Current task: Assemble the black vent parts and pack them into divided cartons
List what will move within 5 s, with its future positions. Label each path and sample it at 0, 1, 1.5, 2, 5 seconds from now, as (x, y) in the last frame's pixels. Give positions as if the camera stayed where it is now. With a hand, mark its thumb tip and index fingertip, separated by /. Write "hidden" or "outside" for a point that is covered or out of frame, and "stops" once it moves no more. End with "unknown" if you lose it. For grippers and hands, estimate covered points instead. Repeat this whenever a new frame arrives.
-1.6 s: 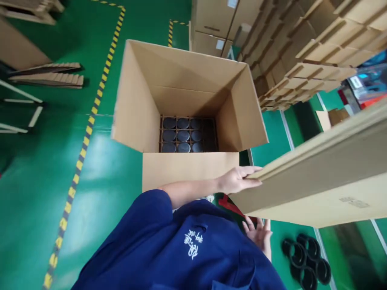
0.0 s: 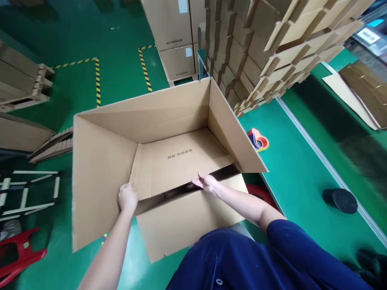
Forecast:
large folded cardboard sheet: (178, 161) (182, 162) (187, 164) (184, 160) hidden
left hand: (133, 192)/(132, 184) (178, 171)/(164, 166) (174, 174)/(164, 172) (175, 180)/(164, 173) (25, 217)/(29, 162)
right hand: (199, 175)/(197, 178) (200, 158)/(205, 149) (205, 159)/(208, 150) (208, 161)/(210, 151) (213, 159)/(210, 161)

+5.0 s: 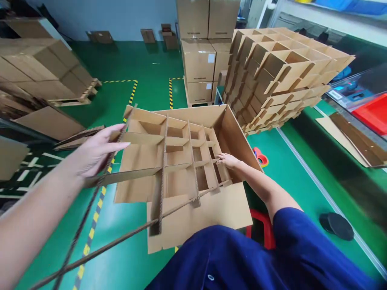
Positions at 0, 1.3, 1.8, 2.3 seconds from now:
cardboard divider grid: (166, 168) (193, 160) (205, 158) (232, 176)
left hand: (134, 147)/(128, 127) (182, 176)/(178, 171) (197, 172)/(198, 169) (259, 211)/(255, 204)

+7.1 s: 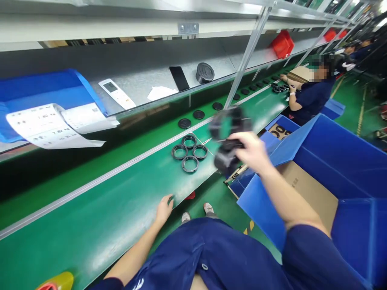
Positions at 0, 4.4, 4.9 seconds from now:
bunch of black vent rings: (230, 139) (164, 176) (164, 176)
bunch of black vent rings: hidden (268, 178) (223, 186)
left hand: (172, 200)/(174, 196) (220, 163)/(217, 160) (187, 198)/(185, 195)
right hand: (232, 157)/(221, 150) (261, 182)/(270, 174) unknown

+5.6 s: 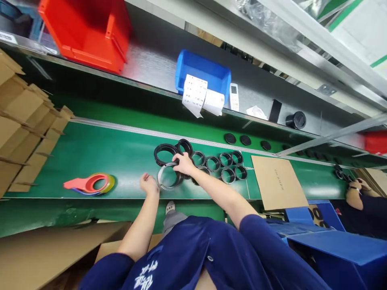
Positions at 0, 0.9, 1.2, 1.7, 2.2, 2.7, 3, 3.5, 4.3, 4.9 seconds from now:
black louvered vent cover: (230, 139) (230, 139) (224, 136) (216, 148) (226, 151) (233, 153) (235, 151) (231, 156) (239, 153) (240, 152)
black louvered vent cover: (245, 140) (245, 140) (245, 140) (245, 140) (245, 140) (245, 140) (245, 140) (245, 140) (245, 140) (229, 141)
left hand: (152, 176)/(149, 173) (157, 177)/(151, 178) (195, 162)/(188, 162) (220, 139)/(220, 138) (223, 138)/(230, 139) (231, 138)/(235, 141) (231, 137)/(237, 140) (229, 143)/(235, 149) (225, 173)/(227, 167) (229, 139)/(226, 140)
right hand: (177, 171)/(174, 162) (232, 136)/(232, 137) (228, 136)/(230, 138) (229, 150)/(224, 154) (240, 149)/(232, 145) (251, 145)/(236, 148) (255, 145)/(240, 144) (231, 163)/(232, 147) (235, 148)/(238, 143) (238, 139)/(234, 144)

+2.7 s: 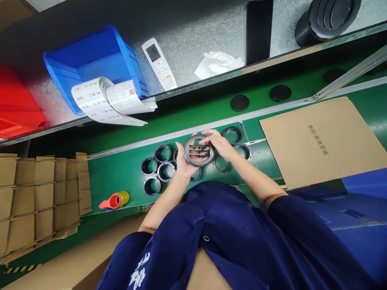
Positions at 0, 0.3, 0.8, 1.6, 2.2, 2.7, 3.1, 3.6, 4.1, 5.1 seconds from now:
black louvered vent cover: (200, 151) (202, 146) (210, 147) (236, 129) stops
black louvered vent cover: (240, 103) (240, 103) (240, 103) (240, 103) (210, 123) (205, 149) (209, 157) (210, 171) (216, 142) (216, 137)
black louvered vent cover: (280, 93) (280, 93) (280, 93) (280, 93) (280, 93) (280, 93) (280, 93) (280, 93) (280, 93) (224, 128)
left hand: (178, 140)/(197, 134) (182, 135)/(201, 131) (198, 134)/(213, 136) (218, 163)/(222, 153) (200, 127)/(203, 125) (187, 137)/(206, 133) (189, 145)/(212, 144) (201, 156)/(216, 159) (189, 163)/(198, 165) (186, 163)/(187, 160)
right hand: (211, 138)/(200, 144) (221, 133)/(205, 136) (207, 160)/(205, 137) (225, 126)/(230, 117) (216, 119)/(216, 125) (213, 143)/(206, 142) (226, 147)/(212, 148) (207, 189)/(205, 160) (208, 149)/(210, 133) unknown

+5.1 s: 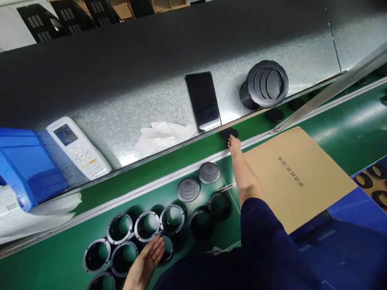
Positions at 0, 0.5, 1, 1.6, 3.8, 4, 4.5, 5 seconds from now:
black louvered vent cover: (194, 184) (150, 234) (165, 268) (174, 261) (225, 204) stops
black louvered vent cover: (274, 115) (274, 115) (274, 115) (274, 115) (172, 190) (154, 229) (165, 263) (175, 263)
left hand: (153, 245)/(156, 236) (124, 242)/(145, 231) (124, 282)/(160, 256) (148, 263)/(179, 248) (176, 213)/(153, 192) (132, 232)/(150, 205) (137, 263)/(172, 267) (154, 260)/(189, 262)

